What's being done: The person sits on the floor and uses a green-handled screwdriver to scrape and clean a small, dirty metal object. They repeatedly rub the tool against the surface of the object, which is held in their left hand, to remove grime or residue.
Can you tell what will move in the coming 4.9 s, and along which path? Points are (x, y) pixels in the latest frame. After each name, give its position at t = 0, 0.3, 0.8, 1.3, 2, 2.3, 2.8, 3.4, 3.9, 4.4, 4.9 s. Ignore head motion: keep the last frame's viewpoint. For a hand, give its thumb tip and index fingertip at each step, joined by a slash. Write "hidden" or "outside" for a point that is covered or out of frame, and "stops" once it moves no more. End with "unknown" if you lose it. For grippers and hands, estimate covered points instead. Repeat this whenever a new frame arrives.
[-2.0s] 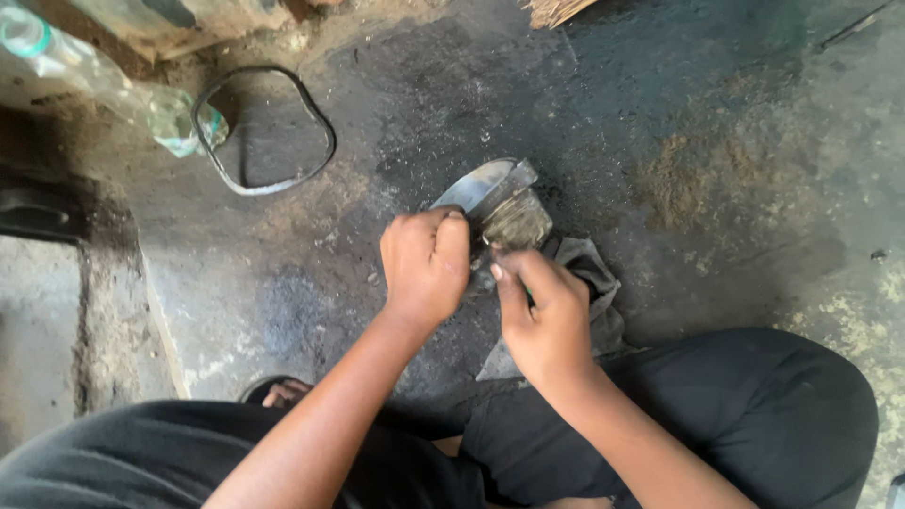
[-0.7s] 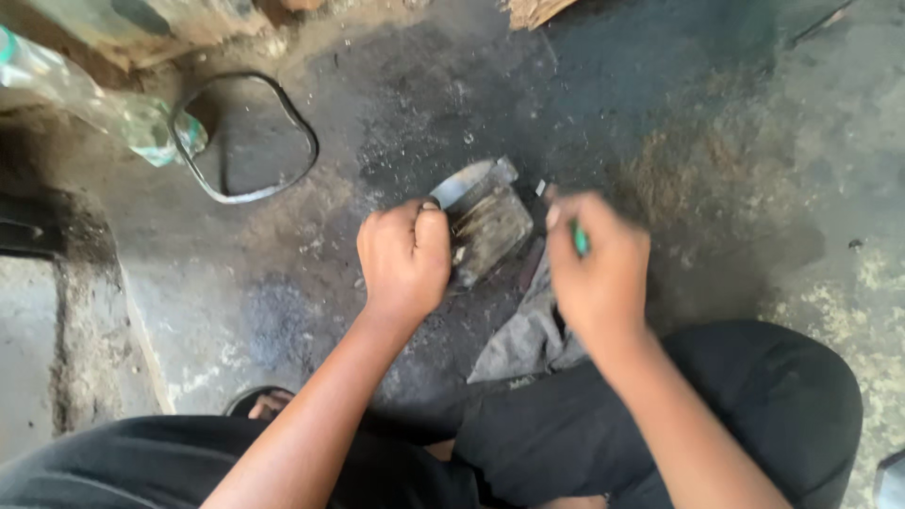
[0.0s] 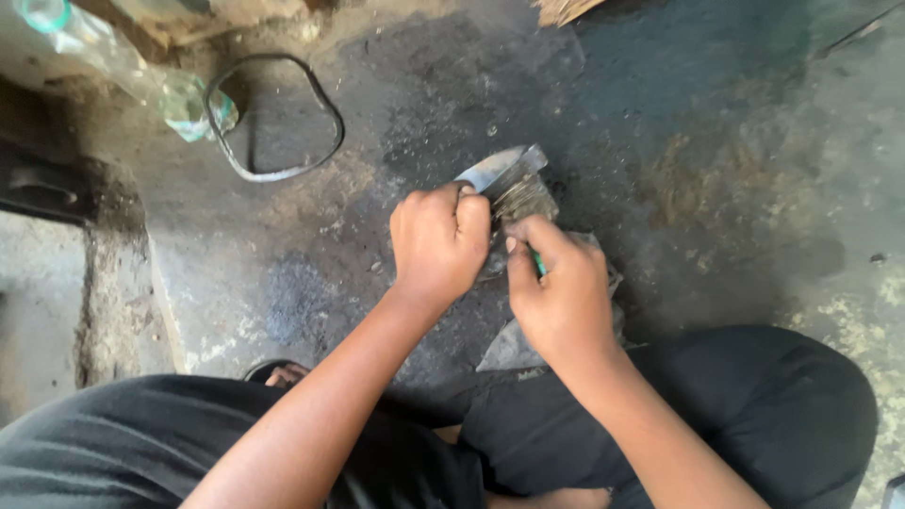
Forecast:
green-handled screwdriver: (532, 254) (536, 249) (532, 254) (540, 247) (540, 251) (537, 249) (604, 214) (552, 255) (548, 260) (533, 270) (534, 270)
right hand: (516, 243)/(511, 231) (521, 241)/(519, 236) (515, 250)/(517, 251) (518, 246)/(522, 247) (514, 243)/(511, 239) (513, 242)/(511, 236) (594, 208)/(592, 198) (531, 239)/(532, 231) (533, 238)/(531, 237) (531, 242)/(529, 242) (530, 249)/(527, 248)

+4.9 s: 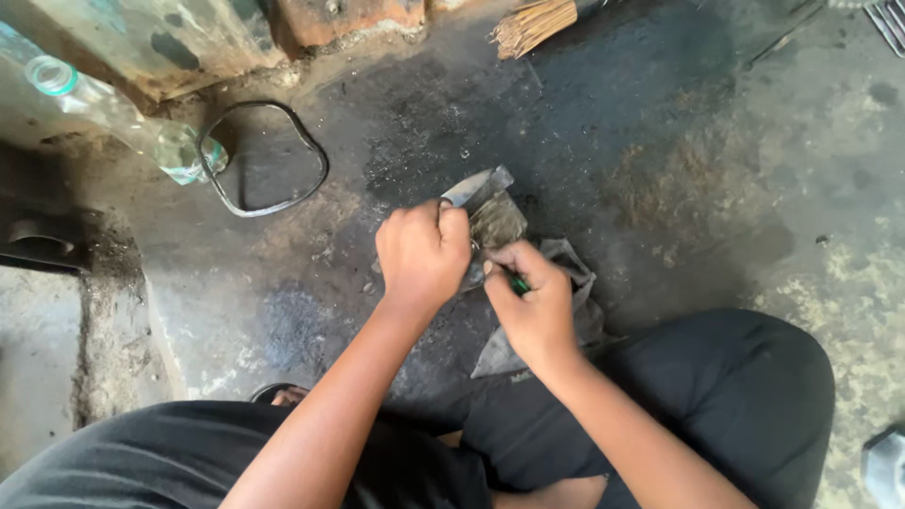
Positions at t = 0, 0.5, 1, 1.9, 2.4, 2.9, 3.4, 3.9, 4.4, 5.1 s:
dirty metal engine cover: (484, 221) (479, 223) (477, 225) (480, 226) (477, 224) (480, 220) (483, 229) (454, 239) (446, 249) (457, 243)
green-handled screwdriver: (511, 277) (511, 274) (507, 279) (503, 268) (518, 260) (534, 244) (515, 281) (560, 209) stops
dark piece of sandpaper: (526, 265) (526, 265) (526, 265) (526, 265) (526, 265) (526, 265) (526, 265) (526, 265) (526, 265) (540, 211)
left hand: (454, 200)/(452, 223) (449, 199)/(446, 222) (446, 203)/(445, 224) (450, 206)/(446, 232) (456, 217)/(448, 233) (454, 203)/(449, 228) (448, 213)/(449, 232) (415, 208)/(421, 211) (398, 213)/(399, 234) (415, 233)/(423, 248)
right hand: (506, 259)/(503, 258) (505, 254)/(503, 250) (500, 255)/(498, 250) (497, 246)/(499, 243) (505, 236)/(504, 230) (506, 232)/(506, 230) (507, 281)/(496, 269) (563, 226)/(569, 204) (548, 269)/(528, 246) (541, 222)/(545, 203)

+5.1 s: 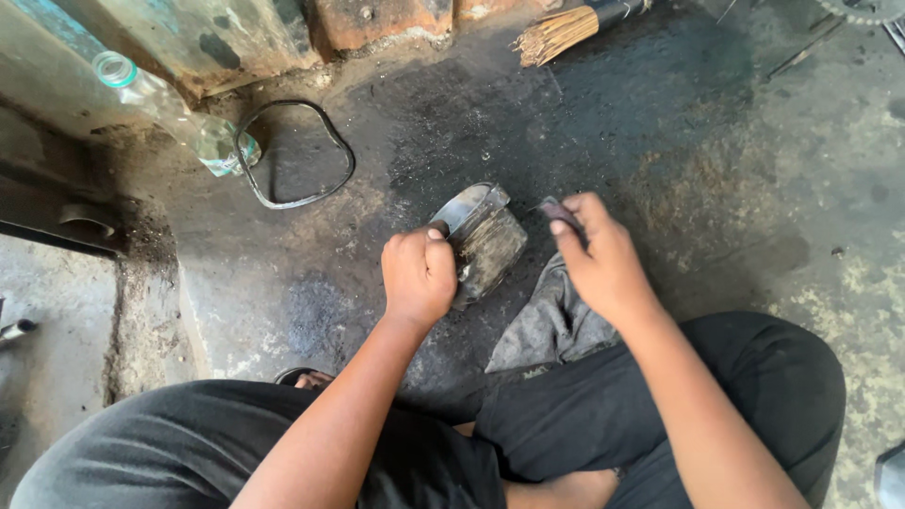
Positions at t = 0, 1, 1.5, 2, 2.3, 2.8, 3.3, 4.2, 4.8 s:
dirty metal engine cover: (478, 243) (464, 280) (461, 273) stops
dark piece of sandpaper: (560, 215) (536, 229) (505, 237) (555, 222) (552, 218) (536, 226) (505, 244) (543, 247) (562, 217)
left hand: (438, 231)/(445, 246) (475, 212)/(446, 248) (458, 184)/(437, 227) (447, 185)/(425, 229) (456, 187)/(431, 228) stops
right hand: (559, 226)/(563, 208) (543, 233)/(549, 229) (507, 245)/(508, 240) (564, 223)/(559, 247) (545, 221)/(557, 249) (543, 238)/(560, 263) (528, 253)/(527, 264) (543, 231)/(564, 262) (570, 206)/(559, 236)

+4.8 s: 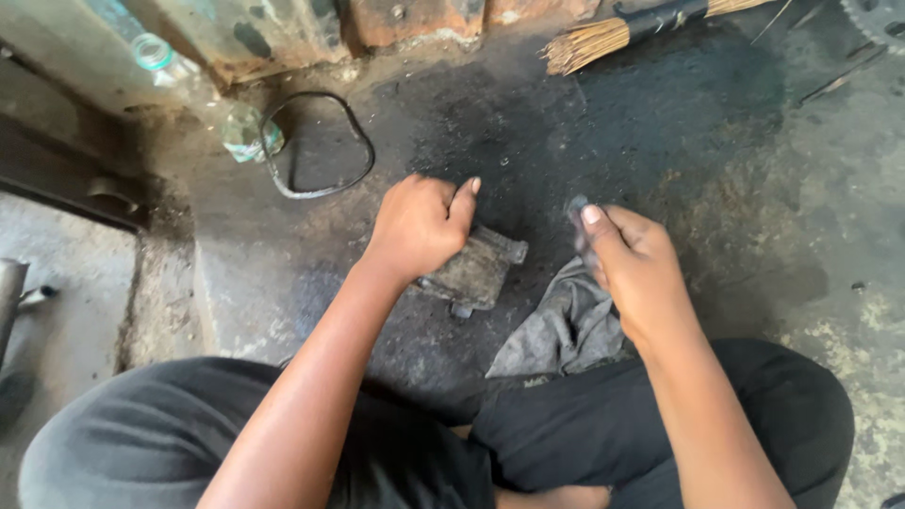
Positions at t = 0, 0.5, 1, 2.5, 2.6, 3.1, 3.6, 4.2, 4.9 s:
dirty metal engine cover: (470, 269) (468, 268) (468, 265) (471, 272) (469, 274) (473, 261) (441, 260) (426, 257) (440, 264)
dark piece of sandpaper: (580, 222) (559, 224) (541, 251) (546, 262) (550, 232) (581, 215) (516, 237) (522, 226) (550, 228)
left hand: (475, 185)/(448, 224) (469, 181)/(440, 224) (466, 176)/(442, 218) (437, 169)/(438, 205) (441, 173)/(441, 208) (457, 173)/(443, 219) (483, 195)/(466, 230) (496, 200)/(475, 232) (532, 238)/(510, 264)
right hand: (589, 212)/(576, 242) (562, 237)/(564, 263) (534, 241)/(531, 248) (548, 263)/(561, 261) (556, 243)/(568, 232) (588, 222)/(591, 221) (518, 235)/(537, 241) (516, 219)/(531, 230) (535, 217)/(548, 238)

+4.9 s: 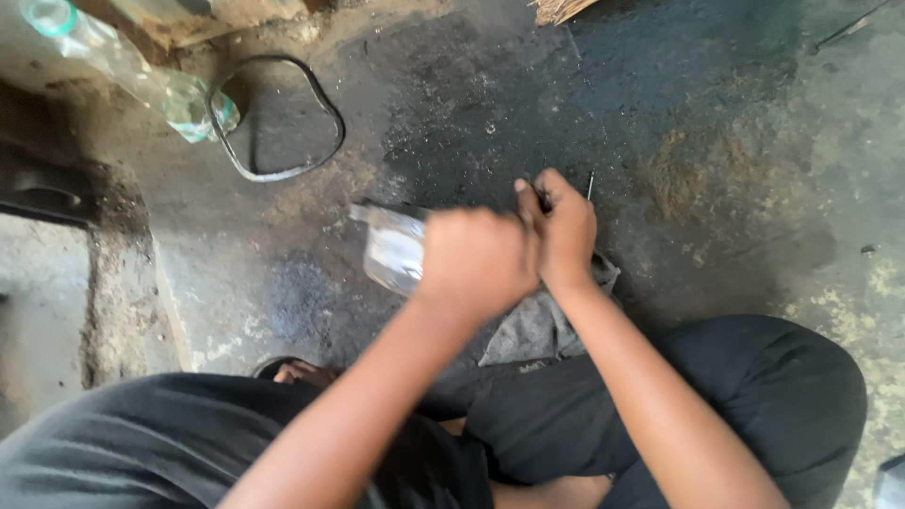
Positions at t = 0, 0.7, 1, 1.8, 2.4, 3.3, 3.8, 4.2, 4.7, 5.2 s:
dirty metal engine cover: (417, 252) (408, 252) (406, 260) (411, 262) (402, 262) (413, 268) (413, 267) (411, 266) (418, 265) (421, 259)
dark piece of sandpaper: (539, 199) (561, 210) (564, 194) (561, 212) (538, 251) (516, 223) (508, 253) (519, 226) (544, 231) (511, 262)
left hand: (520, 218)/(496, 246) (519, 208)/(494, 245) (511, 211)/(488, 243) (508, 202)/(485, 231) (502, 203)/(478, 233) (489, 210)/(464, 240) (484, 205)/(459, 234) (500, 224)/(473, 253) (488, 207)/(465, 238) (477, 191)/(457, 221)
right hand: (521, 188)/(537, 211) (568, 179)/(577, 208) (566, 164)/(577, 194) (563, 178)/(576, 206) (540, 230)/(546, 250) (512, 205)/(529, 229) (507, 227)/(527, 248) (515, 208)/(534, 231) (560, 200)/(563, 233) (517, 228)/(528, 252)

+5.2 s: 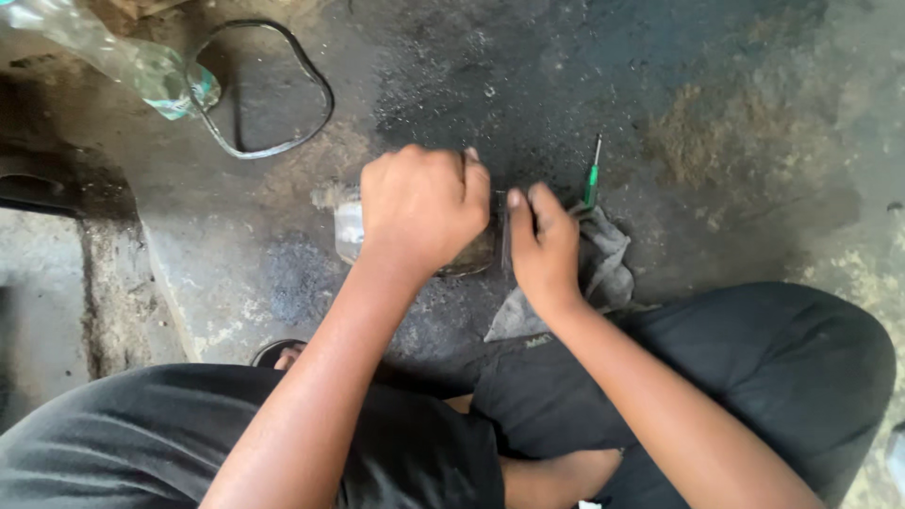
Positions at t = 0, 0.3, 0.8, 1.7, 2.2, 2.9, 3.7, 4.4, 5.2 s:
dirty metal engine cover: (410, 230) (405, 230) (406, 225) (393, 233) (398, 228) (387, 222) (394, 223) stops
dark piece of sandpaper: (508, 230) (515, 206) (517, 213) (513, 168) (505, 171) (503, 158) (496, 170) (496, 176) (517, 182)
left hand: (468, 154)/(448, 188) (472, 154)/(449, 189) (470, 148)/(447, 185) (480, 163)/(458, 194) (479, 163)/(454, 194) (476, 169)/(450, 195) (465, 155)/(445, 183) (464, 145)/(443, 181) (454, 141)/(433, 178)
right hand: (514, 193)/(526, 219) (514, 182)/(528, 208) (518, 181)/(533, 207) (504, 144)/(521, 176) (494, 148)/(519, 177) (487, 137)/(511, 166) (492, 145)/(512, 168) (490, 149)/(512, 175) (516, 138)/(533, 173)

